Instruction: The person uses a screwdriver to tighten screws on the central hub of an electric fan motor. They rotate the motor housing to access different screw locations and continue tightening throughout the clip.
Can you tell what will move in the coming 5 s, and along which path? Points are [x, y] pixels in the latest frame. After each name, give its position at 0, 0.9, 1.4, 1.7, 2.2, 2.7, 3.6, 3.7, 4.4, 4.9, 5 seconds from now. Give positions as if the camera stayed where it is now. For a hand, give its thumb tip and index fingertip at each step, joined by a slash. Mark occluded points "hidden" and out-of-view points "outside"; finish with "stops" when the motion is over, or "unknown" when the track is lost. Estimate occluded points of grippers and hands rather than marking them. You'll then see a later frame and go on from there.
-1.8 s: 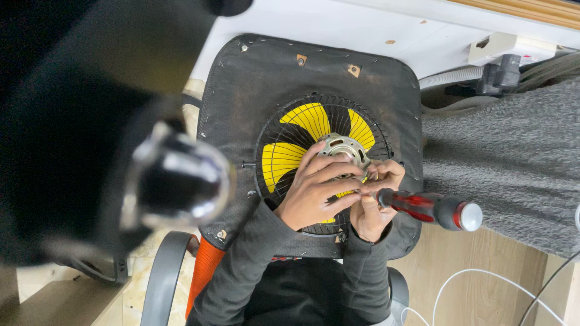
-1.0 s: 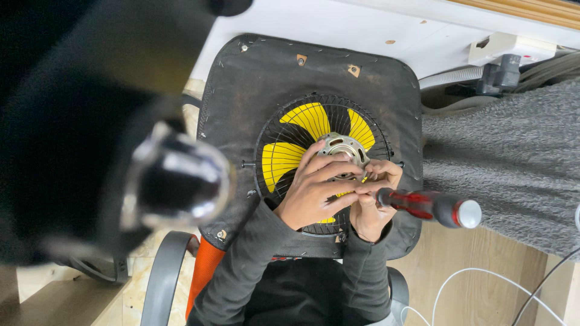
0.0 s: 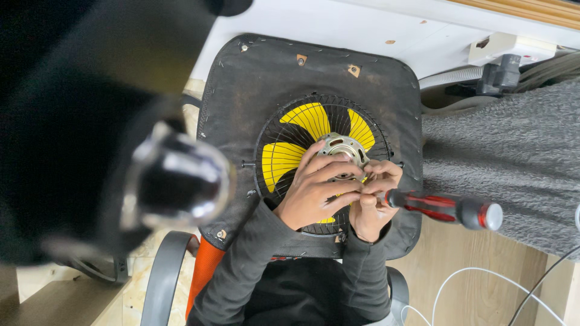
red and black screwdriver: [428, 205] [403, 216] [410, 207] [405, 201] [404, 200] [407, 204] [407, 208] [401, 211] [407, 197] [416, 198] [416, 206]

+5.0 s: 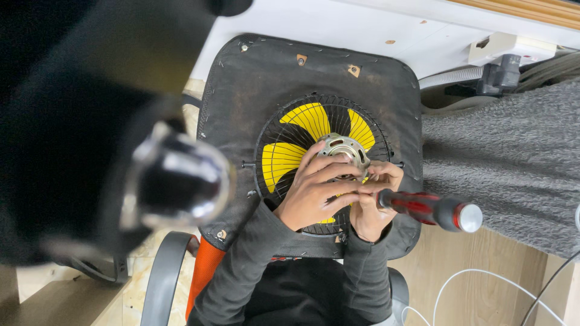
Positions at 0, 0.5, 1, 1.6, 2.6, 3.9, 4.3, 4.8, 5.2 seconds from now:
red and black screwdriver: [417, 206] [414, 202] [409, 202] [409, 194] [413, 206] [415, 199] [420, 197] [408, 196] [411, 199]

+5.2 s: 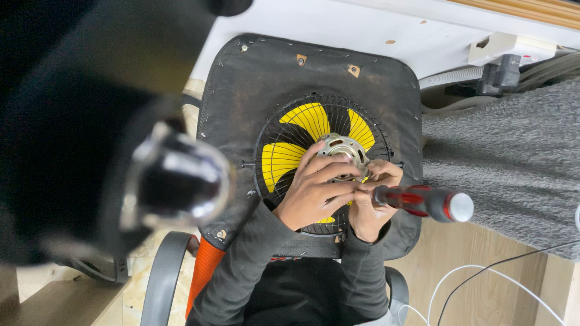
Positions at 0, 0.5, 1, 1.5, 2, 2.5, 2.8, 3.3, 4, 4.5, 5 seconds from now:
red and black screwdriver: [411, 199] [417, 200] [414, 212] [405, 202] [415, 190] [446, 196] [456, 194] [463, 212] [446, 194] [417, 201] [418, 195]
yellow-bladed fan with wire cage and metal motor: [323, 164] [322, 164] [323, 164] [322, 164] [322, 164] [323, 164] [325, 163] [330, 160] [332, 150] stops
left hand: [354, 197]/[358, 190] [354, 197]/[357, 190] [354, 197]/[360, 190] [355, 198]/[363, 187] [357, 196]/[366, 186] [328, 167]/[334, 150] [291, 149]/[292, 129] [294, 171]/[293, 162] [354, 175]/[366, 161] [357, 178]/[365, 164] [361, 180]/[360, 172]
right hand: [355, 197]/[364, 186] [359, 196]/[365, 188] [364, 205]/[356, 189] [363, 203]/[359, 189] [366, 198]/[358, 187] [402, 199]/[387, 196] [408, 199]/[396, 195] [403, 212]/[394, 203] [397, 185]/[387, 181] [367, 179]/[366, 175] [364, 178]/[374, 174]

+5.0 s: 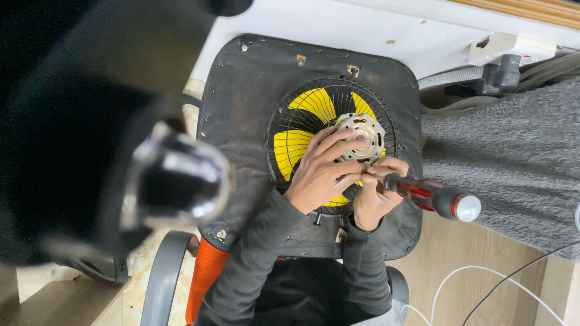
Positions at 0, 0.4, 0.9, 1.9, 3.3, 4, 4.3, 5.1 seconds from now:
red and black screwdriver: [419, 192] [427, 191] [427, 188] [410, 172] [408, 178] [403, 175] [427, 186] [432, 184]
right hand: [365, 175]/[374, 171] [367, 175]/[374, 171] [366, 172]/[378, 169] [368, 173]/[370, 167] [371, 179]/[377, 163] [366, 171]/[392, 152] [365, 174]/[374, 166] [369, 175]/[368, 167]

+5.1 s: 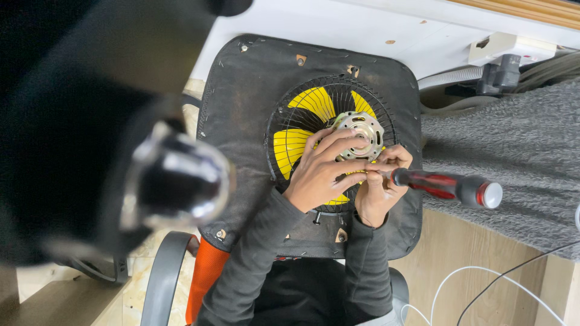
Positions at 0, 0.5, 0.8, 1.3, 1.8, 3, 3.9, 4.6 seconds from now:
red and black screwdriver: [432, 184] [431, 182] [426, 178] [410, 181] [412, 187] [426, 181] [428, 179] [422, 179]

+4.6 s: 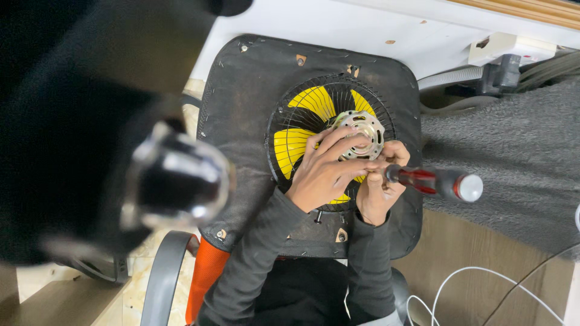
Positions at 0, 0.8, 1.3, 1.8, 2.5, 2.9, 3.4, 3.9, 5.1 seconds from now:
red and black screwdriver: [420, 179] [418, 180] [419, 178] [429, 187] [428, 188] [427, 194] [425, 188] [413, 187] [446, 168]
left hand: [360, 173]/[368, 167] [357, 174]/[370, 166] [362, 174]/[373, 166] [362, 176]/[369, 167] [360, 177]/[369, 166] [358, 176]/[368, 168] [354, 172]/[368, 168] [357, 176]/[367, 169] [305, 148]/[313, 131]
right hand: [372, 178]/[370, 169] [369, 178]/[369, 168] [368, 174]/[365, 168] [371, 178]/[367, 170] [367, 176]/[371, 170] [365, 174]/[372, 170] [370, 179]/[369, 168] [365, 175]/[365, 171] [419, 170]/[410, 172]

